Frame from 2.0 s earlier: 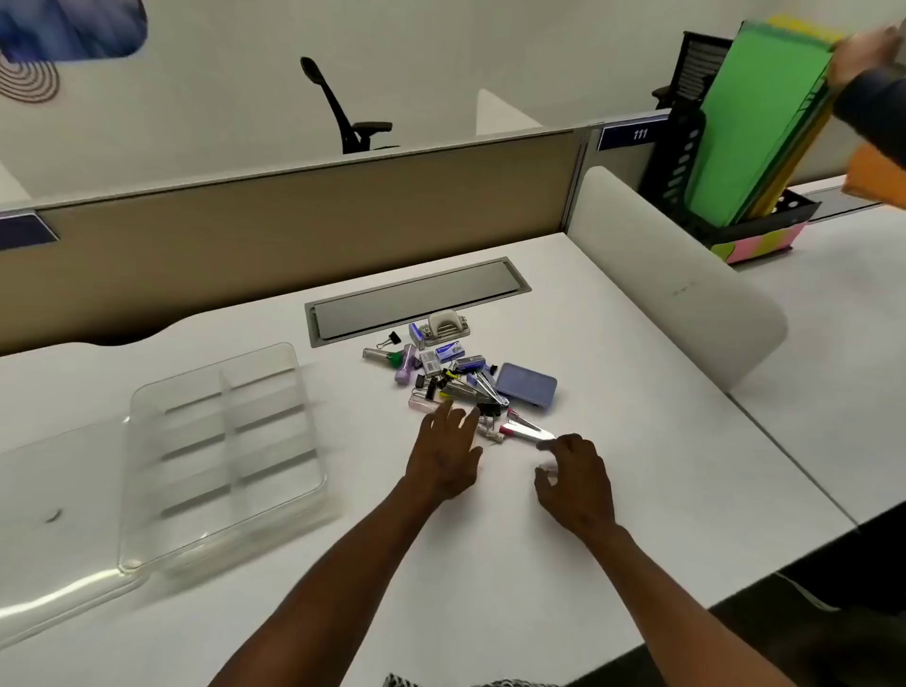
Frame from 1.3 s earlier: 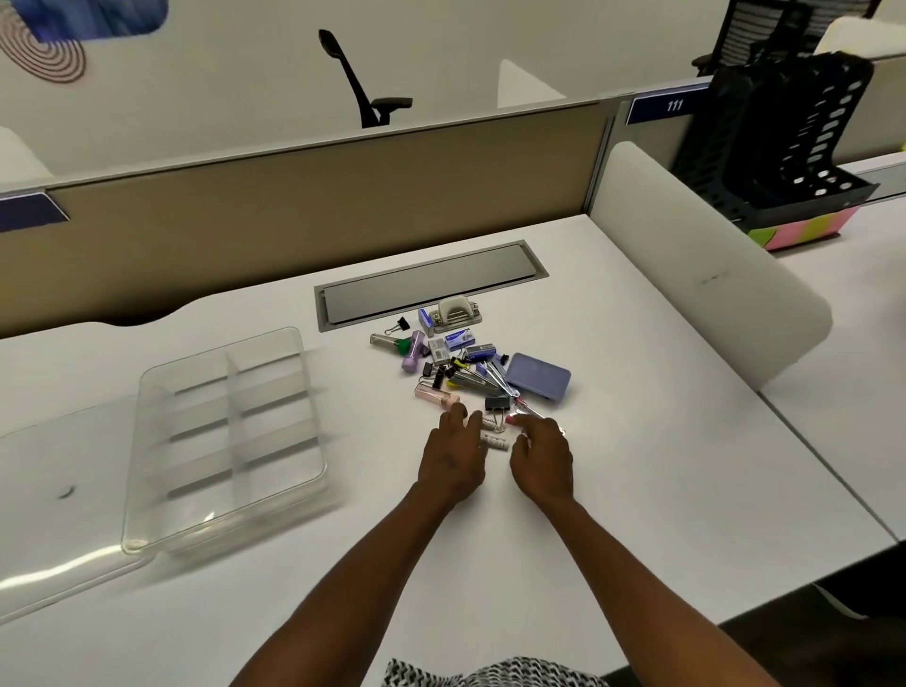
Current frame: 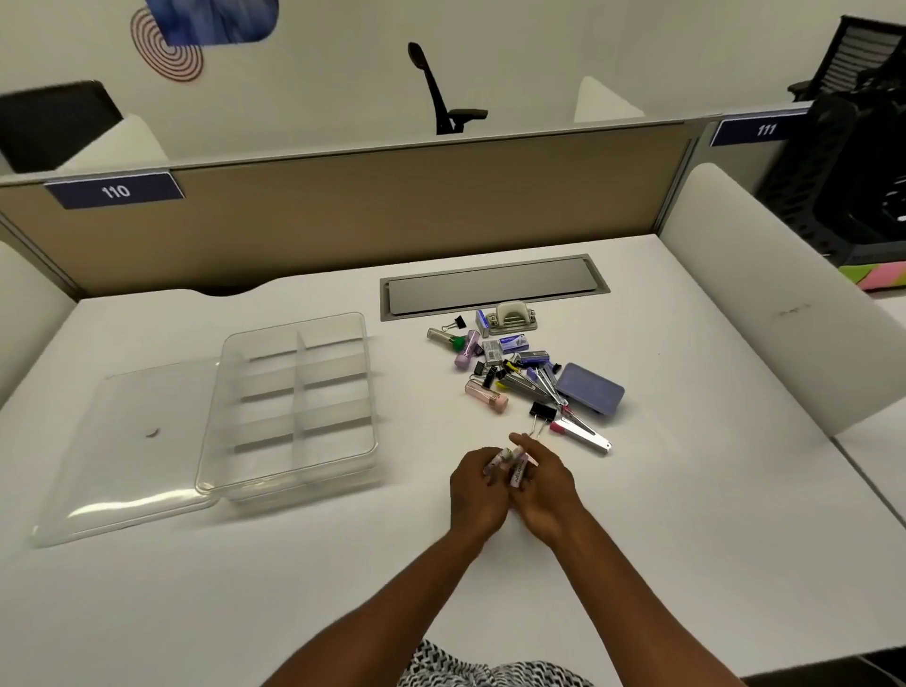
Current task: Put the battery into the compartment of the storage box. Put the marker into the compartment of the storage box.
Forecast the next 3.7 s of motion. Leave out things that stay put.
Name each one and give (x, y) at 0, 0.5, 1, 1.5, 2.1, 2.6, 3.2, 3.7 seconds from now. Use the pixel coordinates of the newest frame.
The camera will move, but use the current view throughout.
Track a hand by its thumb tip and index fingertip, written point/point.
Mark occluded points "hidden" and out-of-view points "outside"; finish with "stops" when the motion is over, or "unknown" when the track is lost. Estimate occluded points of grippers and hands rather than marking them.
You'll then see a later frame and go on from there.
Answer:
bunch of silver batteries: (508, 463) (432, 444) (330, 438) (330, 458) (346, 436) stops
pair of yellow-tipped metal staplers: (520, 384) (520, 384) (520, 384) (520, 384) hidden hidden (499, 405) (490, 409)
blue-tipped metal stapler: (548, 385) (548, 385) (548, 385) (548, 385) (548, 385) (534, 392) (518, 388) (518, 388)
large black binder clip: (541, 415) (541, 415) (541, 415) (541, 415) (541, 415) (536, 417) (528, 420) (531, 430)
left hand: (502, 465)/(503, 454) (386, 423)/(366, 407) (354, 465)/(296, 440) (354, 469)/(300, 443) (433, 447)/(400, 403) (483, 439)/(478, 402) (472, 441)/(471, 407) (469, 439)/(463, 403)
right hand: (512, 442)/(504, 444) (412, 423)/(408, 421) (327, 444)/(317, 443) (334, 455)/(320, 447) (482, 388)/(492, 365) (487, 428)/(488, 390) (521, 425)/(521, 405) (500, 401)/(499, 391)

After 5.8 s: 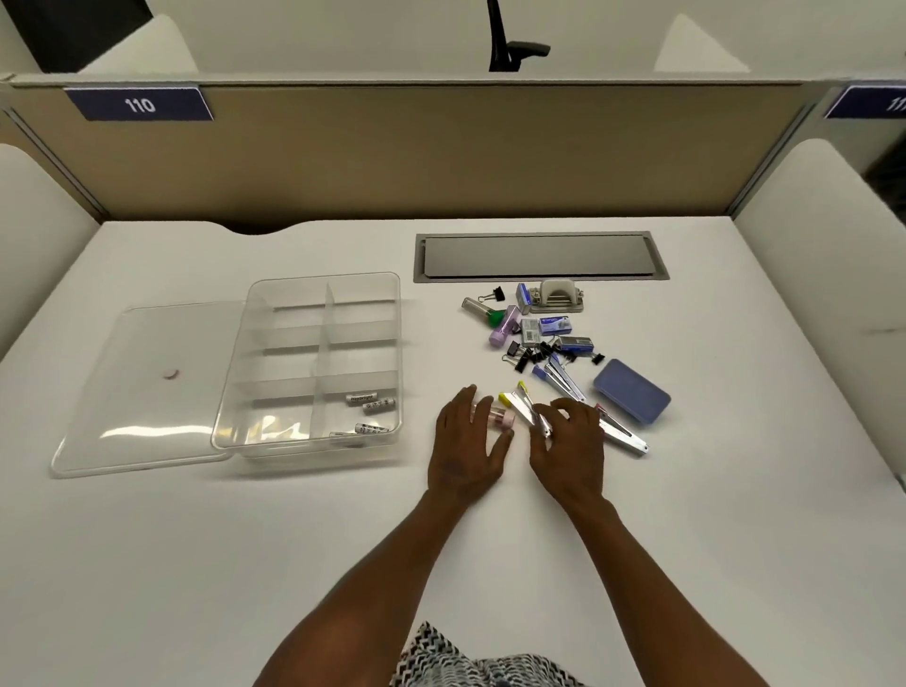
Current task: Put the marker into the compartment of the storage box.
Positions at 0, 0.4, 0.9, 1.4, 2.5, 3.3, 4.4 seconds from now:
pair of yellow-tipped metal staplers: (522, 407) (524, 407) (516, 411) (508, 415) (505, 438) (503, 422) (505, 426)
pink lipstick tube: (500, 416) (500, 416) (479, 455) (487, 455) (499, 440) (482, 452) (446, 444)
large black binder clip: (578, 439) (578, 439) (578, 439) (578, 439) (571, 436) (500, 444) (475, 454)
left hand: (506, 430)/(485, 399) (502, 438)/(481, 395) (471, 446)/(461, 427) (473, 448)/(467, 435) (494, 438)/(484, 421) (499, 446)/(491, 430) (469, 451)/(461, 443)
right hand: (541, 428)/(540, 410) (524, 417)/(529, 389) (501, 422)/(495, 390) (515, 428)/(513, 401) (563, 447)/(572, 423) (508, 444)/(496, 440) (504, 429)/(508, 427)

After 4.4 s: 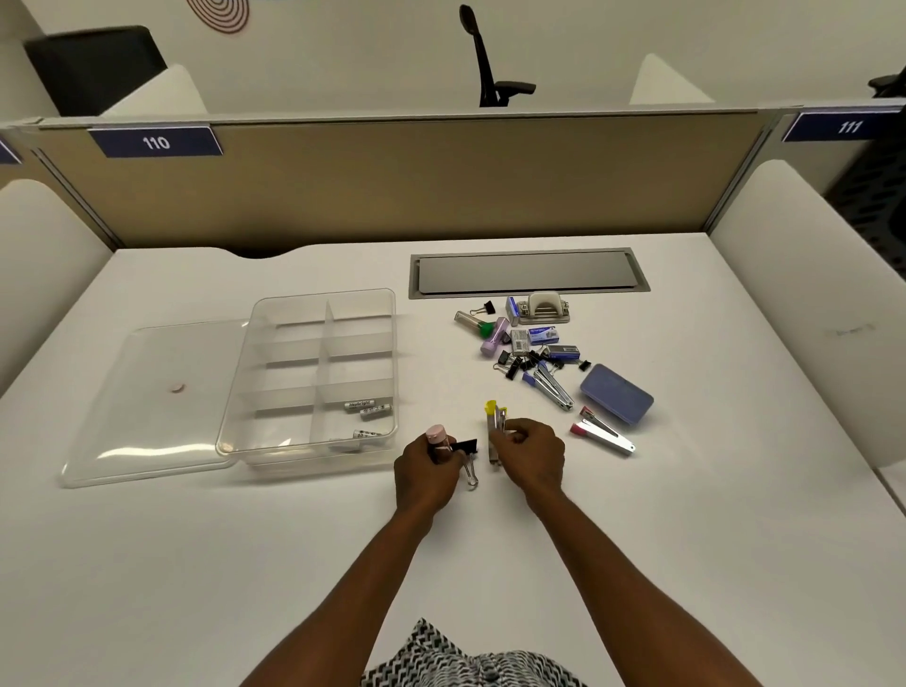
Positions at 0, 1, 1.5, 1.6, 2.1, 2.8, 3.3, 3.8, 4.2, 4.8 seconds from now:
pair of yellow-tipped metal staplers: (495, 429) (574, 418) (517, 420) (502, 422) (486, 421) (473, 425) (459, 423) (444, 420) (401, 420) (304, 403)
red-tipped metal stapler: (603, 433) (603, 433) (603, 433) (603, 433) (588, 425) (485, 427) (471, 425) (448, 425) (394, 426) (260, 389)
blue-tipped metal stapler: (548, 387) (548, 387) (548, 387) (548, 387) (548, 387) (548, 387) (538, 380) (474, 403) (433, 416) (326, 389)
pink lipstick tube: (437, 441) (460, 429) (442, 442) stops
left hand: (461, 452)/(454, 445) (484, 457)/(462, 420) (528, 435)/(505, 414) (520, 429)/(503, 411) (505, 430)/(490, 417) (490, 430)/(475, 413) (474, 436)/(470, 411) (461, 429)/(453, 409) (415, 425)/(402, 404) (308, 403)/(295, 395)
right hand: (494, 431)/(499, 429) (555, 430)/(561, 421) (533, 409)/(502, 416) (528, 409)/(495, 419) (593, 446)/(595, 415) (499, 426)/(490, 422) (535, 410)/(543, 404) (479, 420)/(474, 396) (441, 424)/(426, 400) (301, 406)/(295, 398)

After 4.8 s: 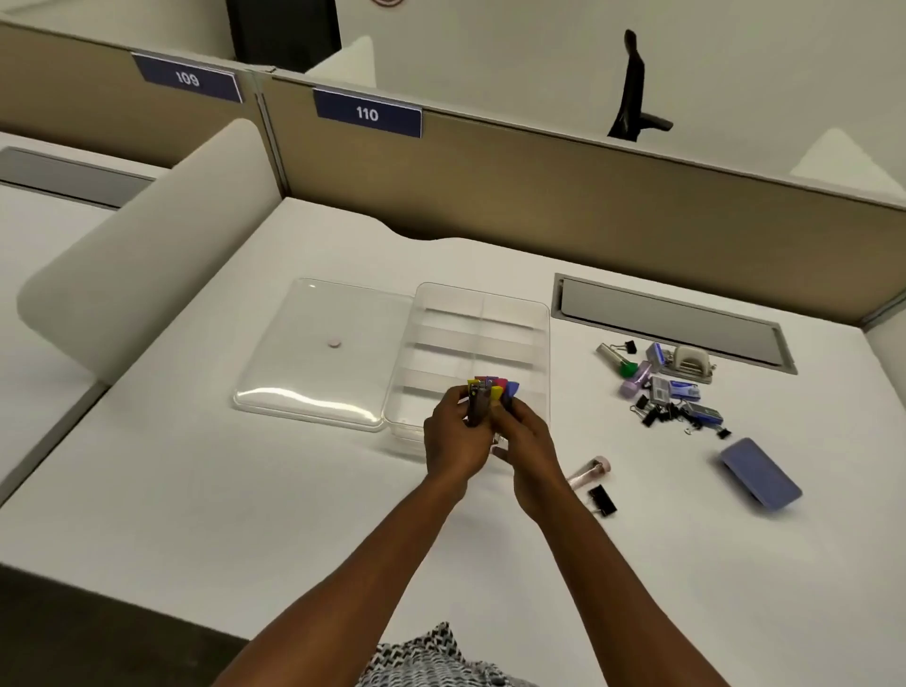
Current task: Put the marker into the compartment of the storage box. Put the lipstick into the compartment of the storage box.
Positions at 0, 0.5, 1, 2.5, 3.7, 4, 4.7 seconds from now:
pair of yellow-tipped metal staplers: (484, 399) (452, 379) (412, 405) (416, 420) (425, 430) stops
red-tipped metal stapler: (501, 388) (453, 369) (405, 396) hidden hidden (433, 423) (433, 423)
blue-tipped metal stapler: (511, 394) (473, 372) (421, 402) (424, 410) (433, 411) stops
pink lipstick tube: (587, 473) (587, 473) (587, 473) (587, 473) (592, 470) (593, 469) (615, 449)
left hand: (495, 403)/(476, 389) (458, 406)/(451, 373) (403, 380)/(408, 372) (402, 415)/(413, 397) (455, 411)/(451, 390) (581, 472)/(586, 455) (599, 452)/(608, 431)
right hand: (492, 405)/(481, 393) (447, 397)/(451, 375) (418, 415)/(417, 399) (424, 417)/(429, 397) (557, 447)/(566, 421) (600, 497)/(619, 474) (599, 495)/(604, 488)

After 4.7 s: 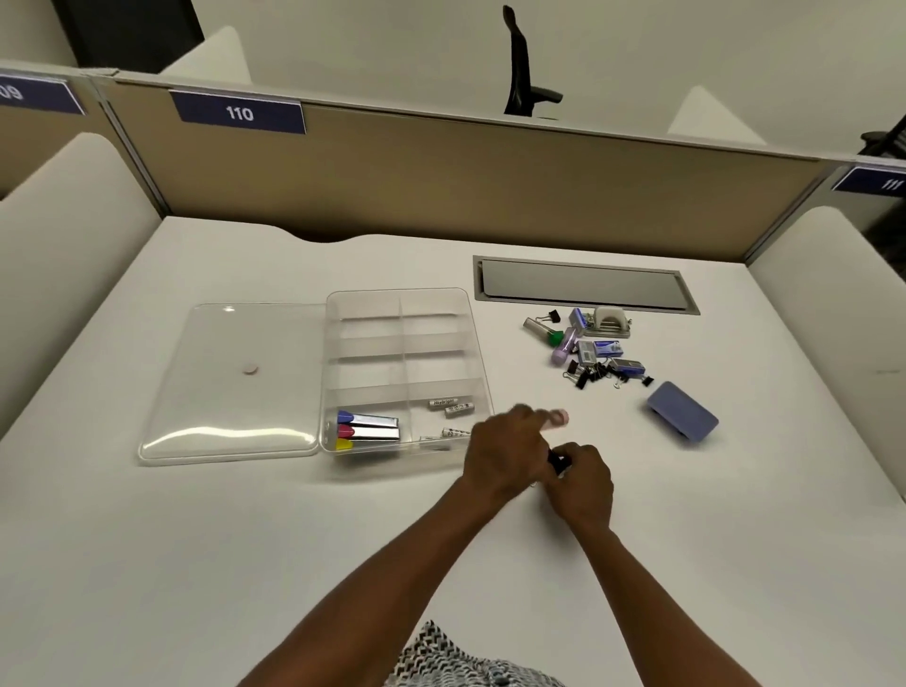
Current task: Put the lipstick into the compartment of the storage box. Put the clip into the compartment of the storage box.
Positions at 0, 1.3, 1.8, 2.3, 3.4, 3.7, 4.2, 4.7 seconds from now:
pink lipstick tube: (552, 419) (462, 366) stops
large black binder clip: (558, 460) (505, 405) (392, 363) (392, 367) (394, 389) stops
left hand: (536, 427)/(542, 404) (503, 434)/(494, 390) (391, 358)/(376, 344) (396, 370)/(387, 360) (518, 388)/(520, 376) (566, 426)/(568, 408) (551, 427)/(557, 417) (551, 402)/(553, 386)
right hand: (546, 466)/(550, 458) (504, 407)/(507, 402) (465, 426)/(473, 404) (472, 430)/(468, 435) (575, 413)/(578, 386) (563, 423)/(563, 399) (587, 398)/(597, 380) (580, 398)/(597, 371)

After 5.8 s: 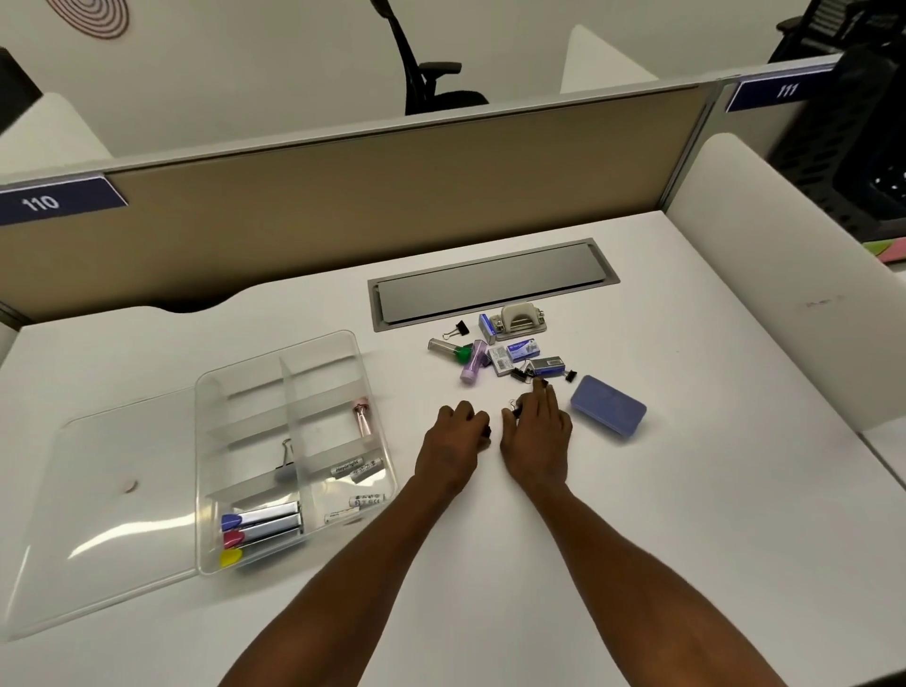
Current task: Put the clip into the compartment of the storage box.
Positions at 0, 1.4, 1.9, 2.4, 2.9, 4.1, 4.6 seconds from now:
bunch of small black binder clips: (501, 421) (458, 475) (465, 484) (440, 459) (300, 446) (266, 452) (266, 452)
left hand: (482, 437)/(478, 432) (447, 473)/(446, 473) (453, 495)/(462, 486) (415, 455)/(420, 443) (268, 454)/(269, 438) (348, 460)/(339, 424) (464, 490)/(460, 437)
right hand: (510, 412)/(519, 408) (477, 493)/(475, 478) (461, 502)/(466, 490) (444, 467)/(442, 459) (294, 421)/(276, 431) (415, 416)/(411, 415) (505, 462)/(534, 385)

